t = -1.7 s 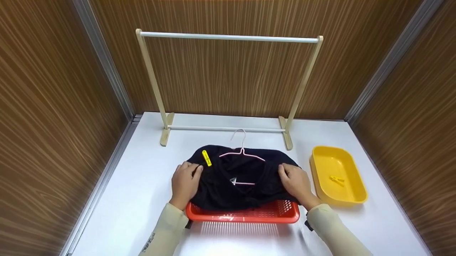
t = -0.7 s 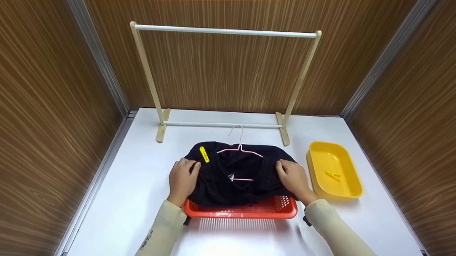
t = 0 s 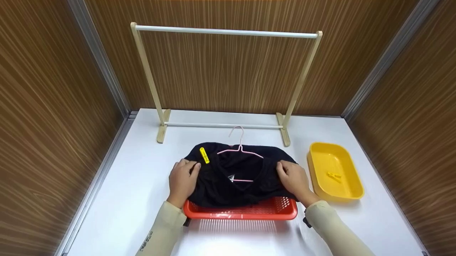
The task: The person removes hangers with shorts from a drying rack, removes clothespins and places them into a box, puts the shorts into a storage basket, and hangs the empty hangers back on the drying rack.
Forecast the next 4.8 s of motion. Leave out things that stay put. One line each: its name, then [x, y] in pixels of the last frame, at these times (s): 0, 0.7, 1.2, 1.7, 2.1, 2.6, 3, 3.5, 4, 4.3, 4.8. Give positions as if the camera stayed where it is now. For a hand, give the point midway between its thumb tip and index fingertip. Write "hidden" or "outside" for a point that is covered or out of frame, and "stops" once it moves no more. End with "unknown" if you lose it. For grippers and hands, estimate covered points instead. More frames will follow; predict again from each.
yellow clothespin: [204, 155] [204, 155] [204, 155] [204, 155] [203, 155] [206, 157] [207, 159] [207, 158] [207, 159] [206, 159] [195, 166]
right hand: [283, 166] [284, 166] [265, 150] [210, 151] [206, 152] [210, 153] [212, 157] [213, 156] [212, 156] [211, 158] [205, 164]

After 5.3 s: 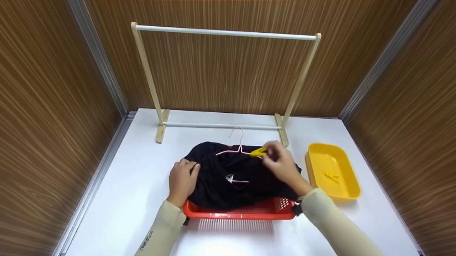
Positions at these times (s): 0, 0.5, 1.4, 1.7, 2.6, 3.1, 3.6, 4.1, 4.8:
yellow clothespin: [259, 152] [269, 161] [269, 162] [272, 162] [276, 165] [277, 166] [277, 165] [283, 155] [332, 161]
right hand: [265, 152] [280, 160] [277, 164] [280, 163] [285, 162] [285, 163] [285, 163] [293, 154] [338, 157]

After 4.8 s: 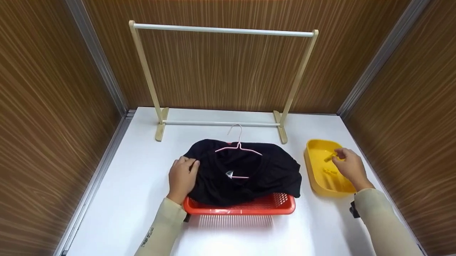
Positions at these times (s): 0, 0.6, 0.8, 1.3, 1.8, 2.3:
yellow clothespin: [331, 157] [324, 159] [322, 162] [323, 169] [323, 178] [323, 178]
right hand: [337, 153] [329, 156] [327, 159] [323, 142] [273, 154] unknown

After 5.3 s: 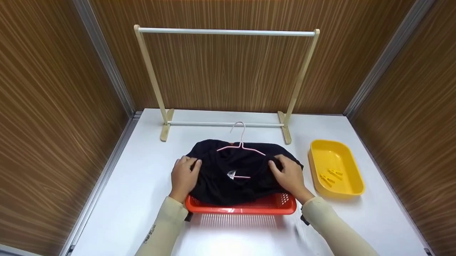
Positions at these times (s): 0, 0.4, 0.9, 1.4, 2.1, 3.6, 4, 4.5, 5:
pink wire hanger: [241, 154] [241, 154] [241, 154] [242, 153] [243, 154] [241, 158] [238, 156] [232, 156] [230, 156]
left hand: [204, 159] [204, 159] [204, 158] [204, 158] [211, 158] [214, 162] [209, 161] [203, 161] [201, 161]

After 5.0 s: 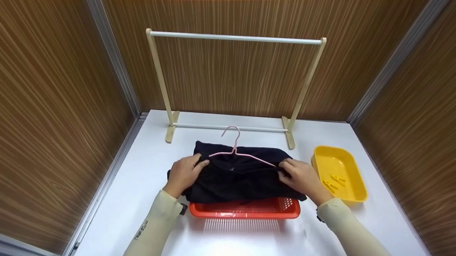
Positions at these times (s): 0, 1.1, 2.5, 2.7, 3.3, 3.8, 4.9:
right hand: [283, 167] [288, 170] [295, 174] [296, 174] [300, 173] [302, 171] [293, 170]

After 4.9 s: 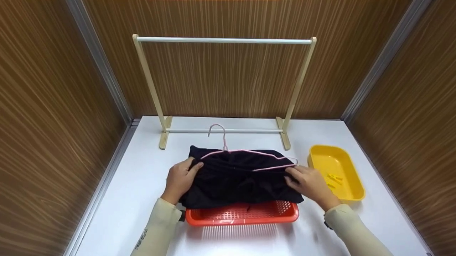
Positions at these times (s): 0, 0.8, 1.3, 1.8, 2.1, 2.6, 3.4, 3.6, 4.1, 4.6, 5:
pink wire hanger: [227, 155] [228, 158] [233, 166] [240, 163] stops
right hand: [290, 172] [285, 159] [280, 167] [285, 170] [283, 175] [282, 175] [281, 174] [282, 174] [285, 175] stops

